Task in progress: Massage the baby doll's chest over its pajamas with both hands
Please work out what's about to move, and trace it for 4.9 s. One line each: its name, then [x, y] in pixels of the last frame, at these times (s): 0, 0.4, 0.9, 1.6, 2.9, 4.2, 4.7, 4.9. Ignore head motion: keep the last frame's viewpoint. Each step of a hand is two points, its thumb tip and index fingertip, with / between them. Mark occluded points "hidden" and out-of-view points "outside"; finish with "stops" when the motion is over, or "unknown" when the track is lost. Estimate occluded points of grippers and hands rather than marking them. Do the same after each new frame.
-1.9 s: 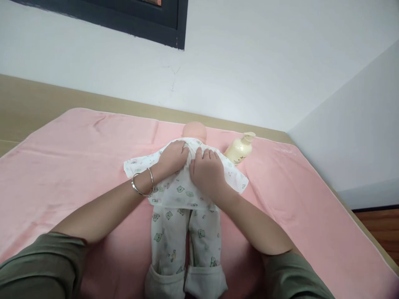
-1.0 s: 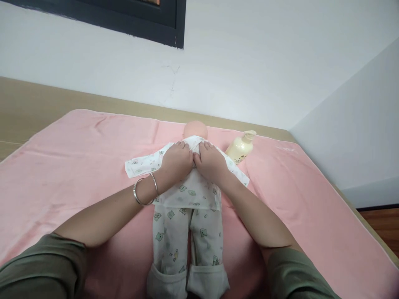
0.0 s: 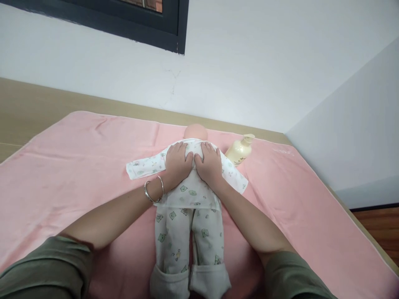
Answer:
left hand: [189, 151]/[188, 145] [188, 151]/[189, 145] [191, 151]/[192, 150] [190, 151]/[190, 150] [187, 149]/[188, 154] [194, 156]/[193, 160] [188, 151]/[190, 148] [188, 151]/[190, 150]
right hand: [197, 153]/[201, 143] [198, 153]/[200, 144] [197, 163]/[202, 150] [197, 158]/[202, 151] [195, 161]/[192, 150] [199, 152]/[196, 150] [195, 159]/[196, 148] [193, 162]/[192, 150]

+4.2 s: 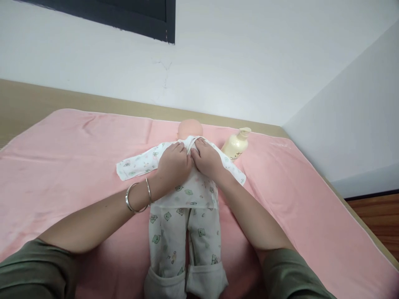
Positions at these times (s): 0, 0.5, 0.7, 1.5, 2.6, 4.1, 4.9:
left hand: [188, 153]/[188, 157] [182, 147]/[185, 144] [182, 148]/[184, 147] [183, 148]/[185, 141] [187, 159]/[188, 158] [184, 150]/[181, 157] [181, 148]/[182, 152]
right hand: [194, 148]/[191, 146] [189, 155]/[190, 144] [188, 159]/[186, 146] [193, 149]/[194, 138] [194, 152]/[190, 150] [192, 150]/[192, 145] [191, 152]/[193, 142]

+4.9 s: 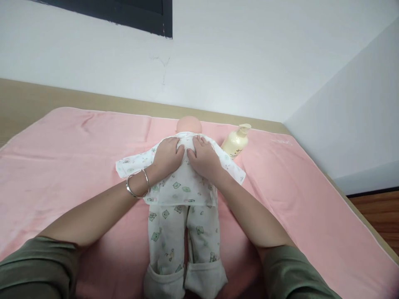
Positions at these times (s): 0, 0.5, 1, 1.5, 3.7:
left hand: [180, 145]/[181, 150] [180, 144]/[182, 147] [183, 149]/[185, 141] [181, 150]/[183, 139] [228, 108]/[242, 111]
right hand: [190, 149]/[192, 139] [190, 149]/[194, 136] [190, 150]/[192, 137] [191, 147]/[188, 131] [231, 121]/[236, 113]

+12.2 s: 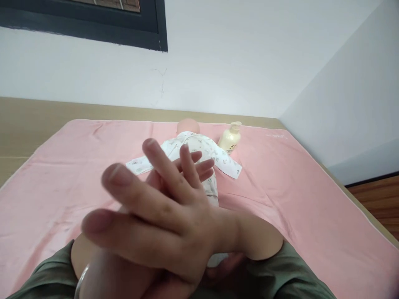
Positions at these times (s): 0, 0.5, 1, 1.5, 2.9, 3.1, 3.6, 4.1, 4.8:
baby doll in white patterned pajamas: [203, 183] [203, 183] [203, 183] [203, 183] [187, 189] stops
right hand: outside/[86, 214] [103, 289]/[77, 257] unknown

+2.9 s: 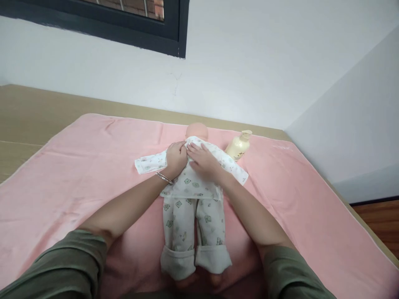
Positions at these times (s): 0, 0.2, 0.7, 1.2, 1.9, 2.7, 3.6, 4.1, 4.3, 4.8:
left hand: [184, 146]/[190, 144] [184, 146]/[189, 143] [184, 147]/[189, 144] [184, 147]/[190, 145] [184, 147]/[189, 144] [193, 145]/[191, 146] [197, 153]/[193, 149] [195, 150]/[193, 150] [196, 155]/[198, 149] [194, 146]/[192, 146]
right hand: [191, 162]/[186, 150] [199, 151]/[198, 139] [195, 155]/[191, 144] [188, 166]/[186, 152] [191, 161]/[184, 152] [198, 151]/[203, 150] [202, 147]/[205, 149] [201, 149]/[202, 148] [203, 146]/[205, 149] [201, 149]/[202, 147]

